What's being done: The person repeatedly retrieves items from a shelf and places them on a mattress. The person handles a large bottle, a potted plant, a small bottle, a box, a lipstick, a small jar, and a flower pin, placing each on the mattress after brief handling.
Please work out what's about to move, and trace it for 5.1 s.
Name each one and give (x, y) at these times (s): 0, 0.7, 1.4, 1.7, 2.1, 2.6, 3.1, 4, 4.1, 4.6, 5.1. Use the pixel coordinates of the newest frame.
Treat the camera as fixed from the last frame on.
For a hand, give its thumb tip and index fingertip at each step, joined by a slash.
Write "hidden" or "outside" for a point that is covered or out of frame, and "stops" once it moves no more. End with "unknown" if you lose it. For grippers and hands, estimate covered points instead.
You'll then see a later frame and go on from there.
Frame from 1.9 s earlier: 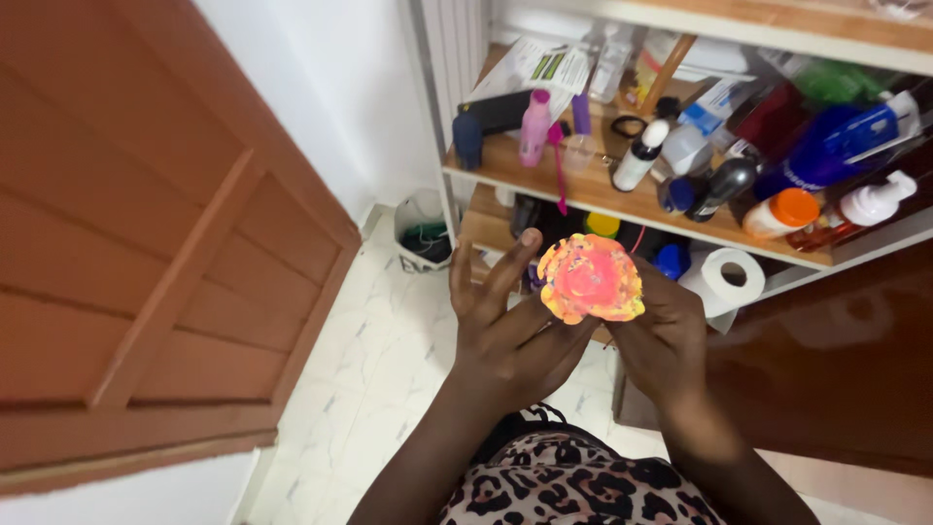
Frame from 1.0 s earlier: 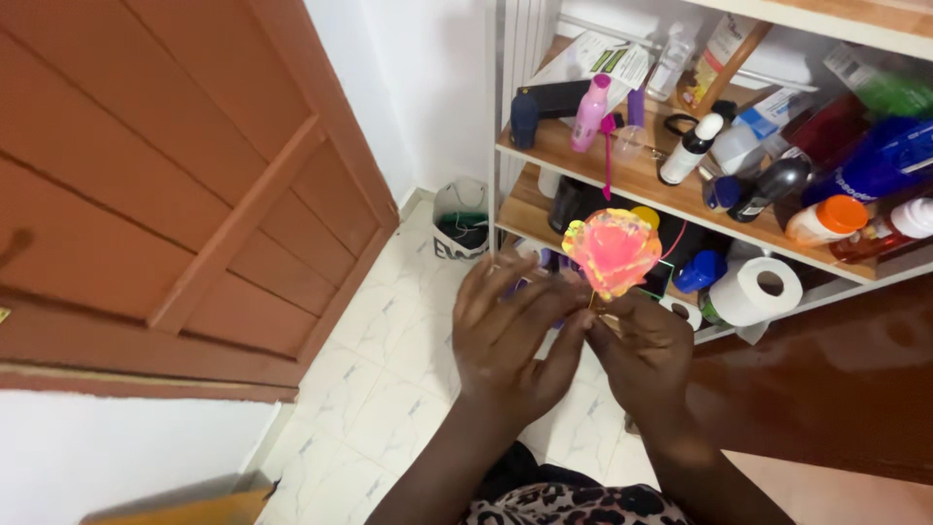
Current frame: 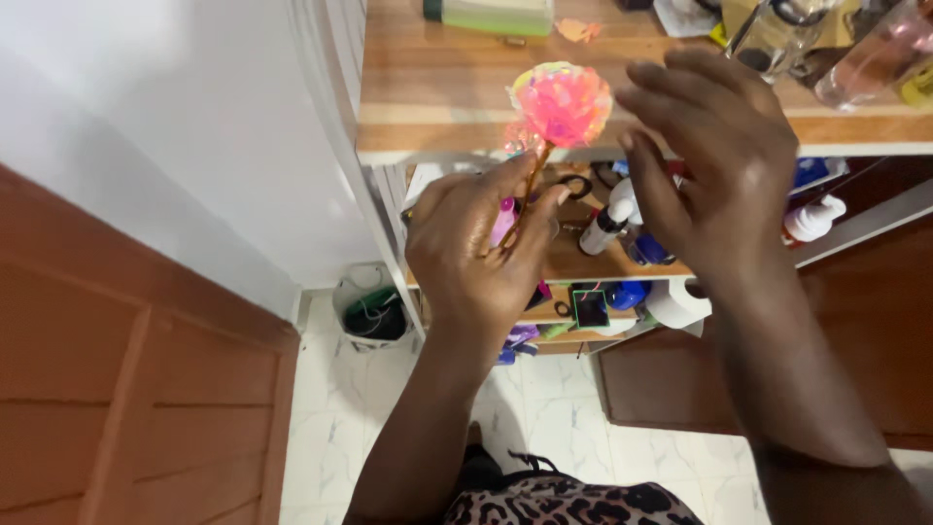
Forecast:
pink flower pin with gold stem: (555, 117) (555, 68) (609, 125) (640, 202) (710, 325) outside outside hidden hidden hidden hidden
small iridescent orange leaf: (577, 29) (612, 96) (654, 178) (689, 276) (723, 397) outside outside hidden hidden hidden hidden
left hand: (556, 194)/(529, 155) (546, 142)/(522, 105) (614, 237)/(572, 173) (635, 307)/(595, 253) (689, 432)/(652, 380) outside outside unknown
right hand: (634, 133)/(631, 104) (574, 142)/(585, 106) (657, 182)/(681, 179) (687, 262)/(718, 250) (716, 363)/(746, 349) outside outside unknown

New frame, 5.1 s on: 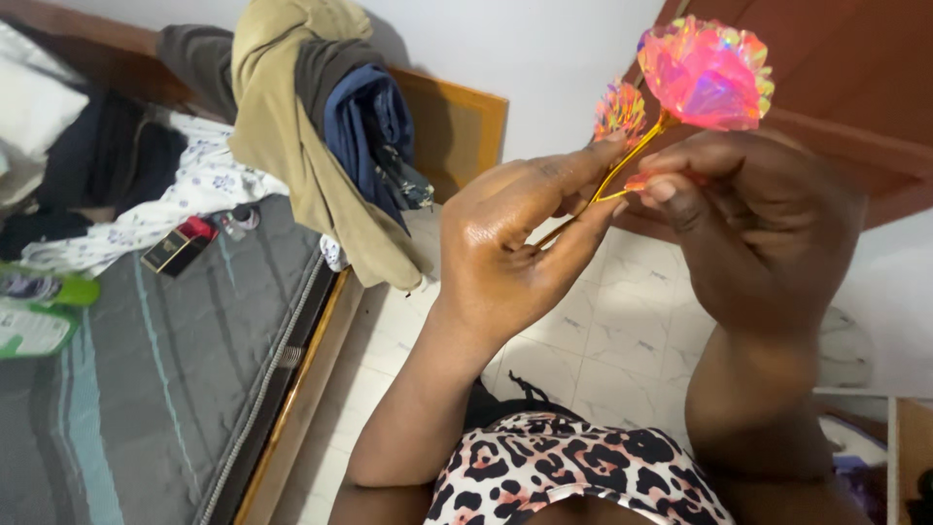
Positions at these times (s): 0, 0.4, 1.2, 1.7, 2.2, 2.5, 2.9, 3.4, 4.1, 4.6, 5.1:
pink flower pin with gold stem: (694, 88) (676, 254) (297, 341) outside outside outside (47, 104) (122, 177) (55, 275) (20, 390) (10, 483)
small iridescent orange leaf: (639, 184) (620, 332) (331, 395) (160, 344) (29, 304) (40, 240) (128, 171) (146, 213) (64, 297) (76, 380) (51, 473)
left hand: (620, 200)/(614, 145) (598, 294)/(587, 254) (365, 369)/(321, 322) (148, 364)/(87, 331) (71, 310)/(9, 281) (87, 247)/(28, 225) (142, 186)/(99, 163) (226, 241)/(217, 234) (172, 315)/(158, 313) (144, 393)/(130, 401) (139, 460)/(124, 470)
right hand: (655, 171)/(661, 165) (633, 279)/(631, 276) (406, 323)/(387, 319) (185, 344)/(151, 336) (145, 273)/(144, 255) (148, 230)/(153, 225) (202, 164)/(194, 171) (215, 223)/(203, 226) (154, 299)/(141, 298) (146, 378)/(134, 366) (117, 450)/(114, 451)

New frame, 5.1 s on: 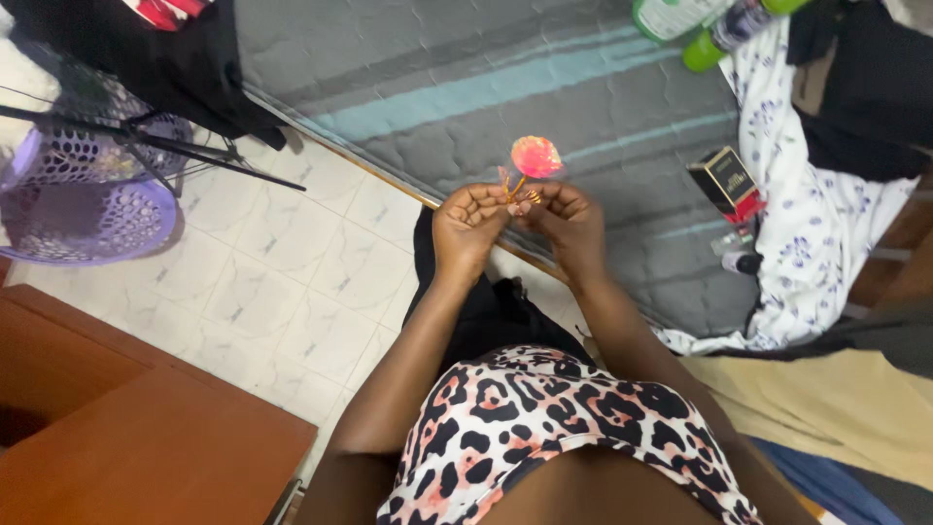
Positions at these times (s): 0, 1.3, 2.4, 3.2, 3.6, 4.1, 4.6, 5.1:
pink flower pin with gold stem: (532, 162) outside outside outside outside outside outside hidden
small iridescent orange leaf: (531, 197) (381, 3) outside outside outside outside outside hidden
left hand: (507, 208)/(500, 191) (381, 32)/(390, 16) (390, 95)/(392, 43) (435, 200)/(431, 91) (476, 290)/(495, 174) (525, 414)/(589, 324) (595, 504)/(710, 452) outside
right hand: (526, 204)/(525, 194) (405, 38)/(409, 39) (434, 102)/(457, 62) (439, 178)/(516, 124) (472, 280)/(566, 240) (525, 417)/(622, 407) (600, 515)/outside outside

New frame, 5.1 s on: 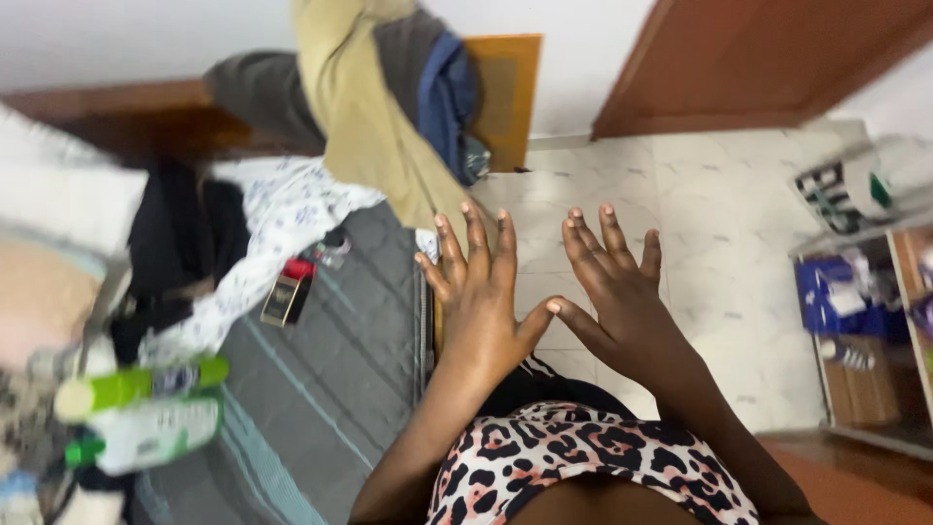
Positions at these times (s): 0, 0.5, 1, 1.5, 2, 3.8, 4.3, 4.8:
left hand: (556, 307)/(500, 219) (655, 312)/(653, 212) (832, 325)/(858, 224) outside outside outside outside outside
right hand: (551, 303)/(571, 226) (654, 301)/(711, 240) (835, 319)/(901, 265) outside outside unknown

